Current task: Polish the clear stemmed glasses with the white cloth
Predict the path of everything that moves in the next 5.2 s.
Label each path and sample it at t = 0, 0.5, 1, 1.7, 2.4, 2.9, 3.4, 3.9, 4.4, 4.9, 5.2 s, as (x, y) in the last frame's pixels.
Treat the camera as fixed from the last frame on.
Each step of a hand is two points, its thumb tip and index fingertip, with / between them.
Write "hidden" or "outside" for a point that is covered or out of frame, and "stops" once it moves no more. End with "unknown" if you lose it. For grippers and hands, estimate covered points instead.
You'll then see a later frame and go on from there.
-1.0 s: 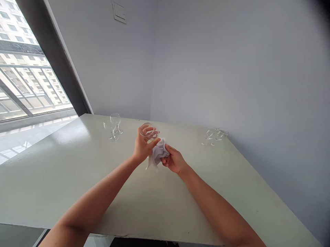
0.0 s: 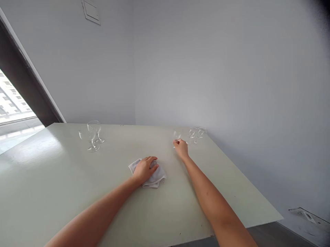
white cloth: (150, 174) (150, 174) (144, 178) (142, 172) (143, 168) (147, 169) (137, 164) (116, 200) (117, 203) (125, 194) (131, 202)
clear stemmed glass: (86, 139) (86, 139) (86, 139) (84, 142) (88, 141) (125, 152) (129, 157) (133, 166) (134, 170) (138, 169) (136, 183)
left hand: (157, 164)/(157, 160) (157, 165)/(158, 163) (143, 153)/(146, 151) (96, 145)/(87, 144) (101, 141)/(94, 141) (129, 158)/(125, 152) (133, 164)/(125, 152) (138, 171)/(133, 157) (138, 172)/(137, 158) (137, 171)/(140, 161) (141, 183)/(141, 178)
right hand: (174, 142)/(173, 142) (179, 140)/(179, 140) (155, 157)/(155, 159) (153, 164)/(149, 158) (159, 160)/(155, 157) (159, 154)/(157, 156) (150, 164)/(152, 165) (138, 177)/(133, 170) (138, 183)/(132, 171) (141, 180)/(138, 176) (148, 189)/(143, 185)

